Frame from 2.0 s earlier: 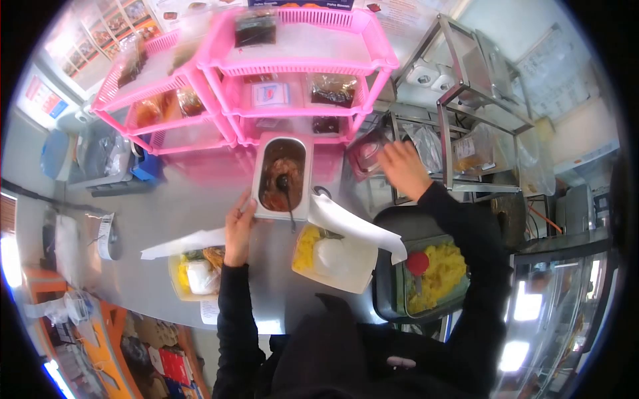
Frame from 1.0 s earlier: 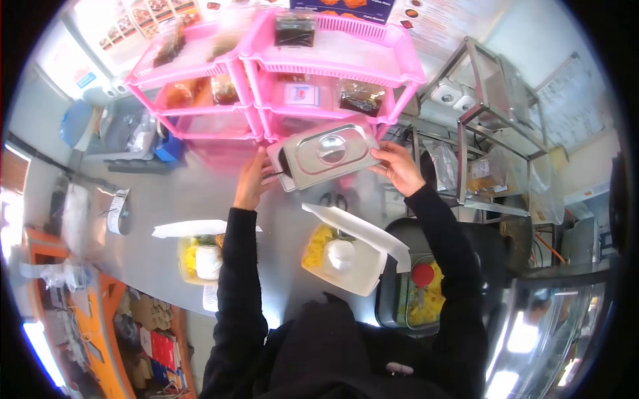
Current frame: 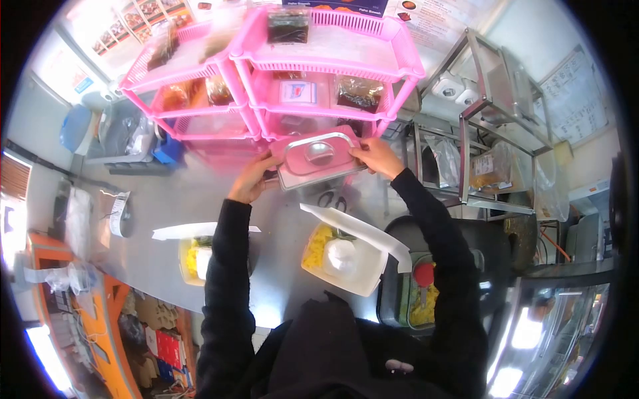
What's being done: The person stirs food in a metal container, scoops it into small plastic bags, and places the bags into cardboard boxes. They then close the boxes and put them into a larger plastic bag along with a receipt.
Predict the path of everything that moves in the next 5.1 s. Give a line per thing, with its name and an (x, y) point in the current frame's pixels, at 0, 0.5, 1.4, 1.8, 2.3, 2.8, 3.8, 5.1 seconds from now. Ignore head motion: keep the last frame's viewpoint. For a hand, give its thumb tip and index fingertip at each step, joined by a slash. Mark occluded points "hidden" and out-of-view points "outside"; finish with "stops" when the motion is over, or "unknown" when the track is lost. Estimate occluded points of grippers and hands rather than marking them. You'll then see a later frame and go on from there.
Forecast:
steel food pan: (318, 170) (324, 152) (317, 160) stops
steel pan lid: (318, 153) (327, 142) (320, 151) stops
black serving spoon: (271, 175) (274, 146) hidden hidden hidden hidden hidden hidden
red cardboard meal box with chicken and rice: (198, 260) (198, 260) (198, 260) (199, 268) (188, 257) (165, 233) stops
paper order receipt: (207, 290) (207, 290) (207, 290) (207, 290) (207, 290) (207, 290) (207, 290) (181, 260)
red pen: hidden hidden hidden hidden hidden (103, 396) (107, 389) (151, 273)
left hand: (277, 156)/(282, 150) (266, 125)/(273, 124) (290, 336)/(290, 321) (237, 365)/(245, 365) (201, 379)/(209, 381) (181, 376)/(191, 378) (113, 385)/(118, 389) (164, 282)/(164, 272)
right hand: (349, 150)/(357, 157) (361, 150)/(370, 161) (308, 275)/(301, 258) (239, 270)/(250, 253) (235, 252)/(245, 245) (207, 234)/(219, 230) (227, 304)/(237, 297) (166, 264)/(166, 262)

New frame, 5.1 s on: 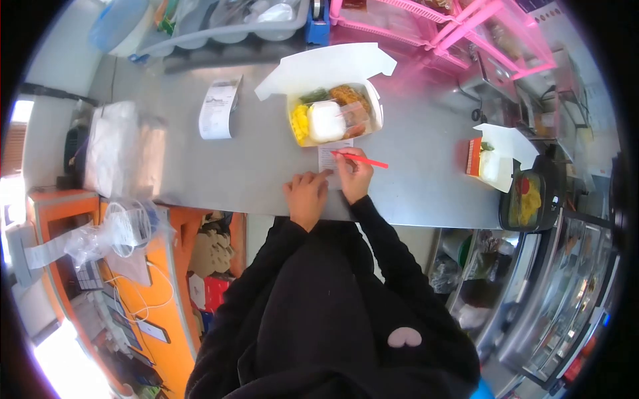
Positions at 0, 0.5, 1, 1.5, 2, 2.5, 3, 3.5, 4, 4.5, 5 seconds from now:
paper order receipt: (333, 157) (335, 163) (334, 169) (335, 168) (336, 166) (330, 166) (246, 133) (226, 113) (219, 111) stops
red pen: (360, 160) (349, 161) (368, 161) (368, 164) (386, 158) (373, 146) stops
left hand: (325, 185)/(327, 170) (324, 189)/(327, 174) (324, 189)/(326, 179) (327, 188)/(327, 182) (332, 176)/(323, 163) (312, 175)/(318, 159) (219, 169)/(219, 156) (206, 131)/(206, 127) (209, 173)/(211, 173) (279, 88)/(271, 67) (302, 120)/(298, 102)
right hand: (341, 155)/(342, 153) (332, 159)/(333, 157) (347, 156)/(348, 154) (345, 163)/(346, 162) (366, 159)/(368, 154) (371, 155)/(366, 156) (228, 111)/(230, 103) (214, 94)/(222, 90) (221, 105)/(221, 88) (381, 65)/(388, 49) (387, 104)/(387, 98)

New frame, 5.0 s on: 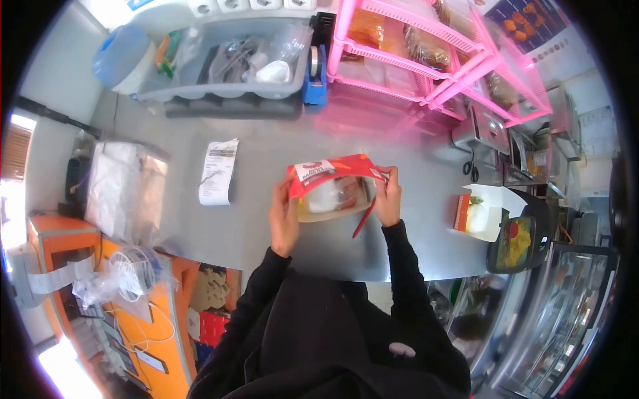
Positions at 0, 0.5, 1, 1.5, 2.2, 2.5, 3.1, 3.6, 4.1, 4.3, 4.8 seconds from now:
red cardboard meal box with chicken and rice: (333, 188) (331, 188) (332, 189) (294, 240) (292, 228) (285, 232) (276, 238) stops
round tub in a clear bag with receipt: (134, 272) (134, 272) (134, 272) (134, 272) (134, 272) (134, 272) (132, 275) (136, 226) (134, 195) stops
long strip of printed labels: (60, 277) (60, 277) (60, 277) (60, 277) (60, 277) (60, 277) (60, 277) (60, 277) (68, 296) (70, 304) (60, 306)
small white sticker label: hidden hidden hidden hidden hidden hidden hidden hidden (114, 303) (116, 315) (96, 312)
left hand: (296, 197)/(293, 178) (300, 205)/(287, 180) (320, 200)/(300, 168) (283, 276)/(282, 239) (287, 274)/(288, 244) (281, 271)/(274, 244) (136, 321)/(142, 317) (84, 279)/(79, 279) (111, 309)/(108, 304) (116, 318)/(112, 311) (104, 324)/(101, 319)
right hand: (378, 178)/(379, 171) (368, 188)/(374, 163) (354, 185)/(368, 163) (304, 267)/(303, 228) (317, 265)/(293, 248) (299, 272)/(285, 252) (116, 288)/(105, 275) (111, 226)/(115, 219) (87, 252)/(79, 236) (96, 304)/(88, 286) (98, 317)/(91, 320)

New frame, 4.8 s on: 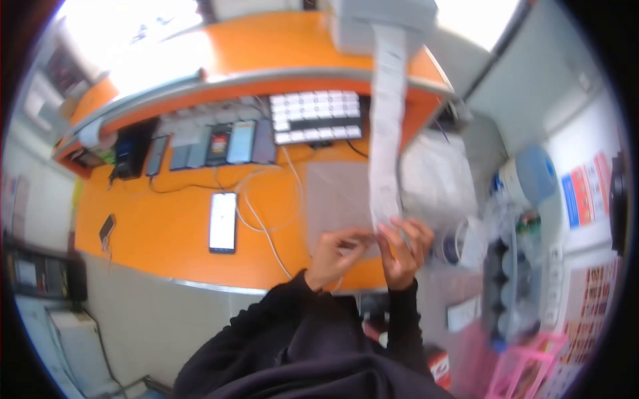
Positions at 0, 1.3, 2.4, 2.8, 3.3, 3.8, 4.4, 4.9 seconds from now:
long strip of printed labels: (386, 128) (376, 159) (373, 105) stops
small white sticker label: (387, 229) (461, 323) (440, 388) (433, 386) stops
clear plastic carrier bag: hidden hidden hidden hidden hidden hidden (431, 176) (434, 192)
left hand: (367, 242)/(371, 232) (367, 259)/(367, 246) (429, 378)/(450, 376) (430, 377)/(445, 380) (431, 381)/(446, 381) (418, 341)/(442, 341) (348, 257)/(353, 249) (350, 252)/(357, 242)
right hand: (382, 234)/(385, 228) (470, 334)/(466, 332) (436, 393)/(441, 395) (433, 389)/(438, 388) (439, 393)/(456, 390) (496, 314)/(503, 309) (431, 192)/(436, 184) (442, 191)/(442, 188)

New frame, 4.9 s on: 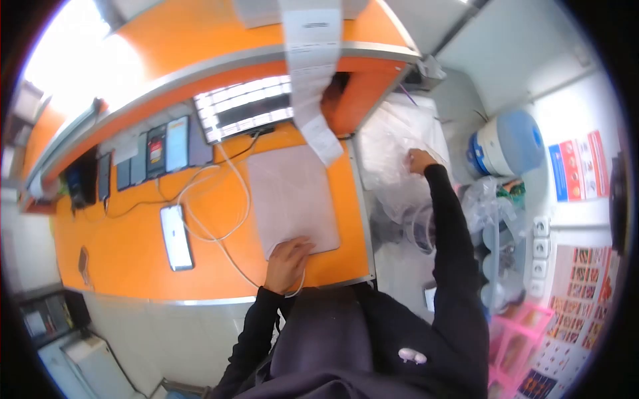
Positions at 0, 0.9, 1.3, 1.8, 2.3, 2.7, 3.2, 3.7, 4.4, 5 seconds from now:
clear plastic carrier bag: (401, 165) (426, 160) (424, 250) (386, 284) (339, 260) (296, 251) (368, 320) (389, 322) (442, 324) (412, 331)
left hand: (306, 256)/(311, 246) (190, 90)/(188, 94) (194, 94)/(186, 95) (326, 328)/(361, 261) (274, 260)/(280, 257) (291, 278)/(301, 277) (282, 299)/(295, 299) (339, 284)/(347, 289) (417, 301)/(419, 290) (413, 308)/(416, 297)
right hand: (411, 164)/(410, 159) (493, 165)/(483, 166) (471, 242)/(463, 247) (412, 248)/(403, 242) (419, 230)/(420, 221) (308, 296)/(323, 282) (433, 304)/(430, 305) (418, 344)/(432, 342) (452, 350)/(451, 360) (402, 337)/(411, 326)

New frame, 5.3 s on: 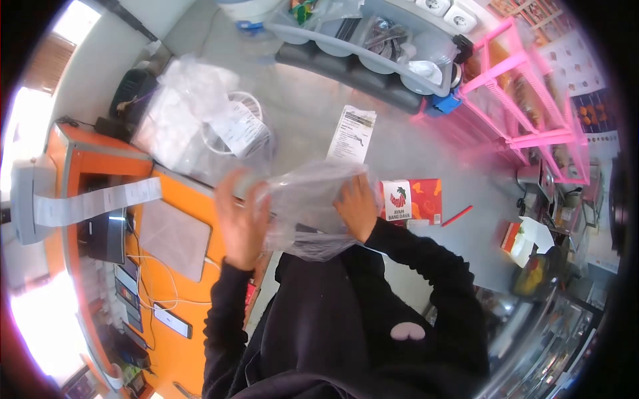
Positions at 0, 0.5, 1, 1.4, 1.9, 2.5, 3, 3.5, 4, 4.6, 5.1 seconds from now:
red cardboard meal box with chicken and rice: (410, 201) (410, 201) (410, 201) (410, 201) (410, 201) (410, 201) (416, 188) (325, 215) (328, 213) (328, 213) hidden
clear plastic carrier bag: (315, 209) (321, 209) (323, 196) (324, 196) (327, 199) (318, 207) (314, 208) (313, 208) (327, 222) (330, 208) hidden
thin clear plastic glove: hidden hidden (425, 65) (430, 63) (446, 63) (329, 213) (314, 209) hidden hidden hidden hidden
left hand: (273, 204)/(266, 181) (291, 213)/(290, 201) (314, 218)/(310, 202) (312, 216)/(310, 202) (286, 213)/(282, 201) (270, 218)/(274, 196) (261, 224)/(263, 200) (272, 232)/(266, 203) (265, 240)/(262, 217) unknown
right hand: (342, 221)/(339, 200) (376, 164)/(383, 158) (440, 64)/(443, 62) (453, 57)/(453, 58) (476, 46)/(477, 49) (351, 218)/(345, 194) (422, 219)/(427, 173) (329, 244)/(310, 202) (377, 213)/(384, 194) unknown

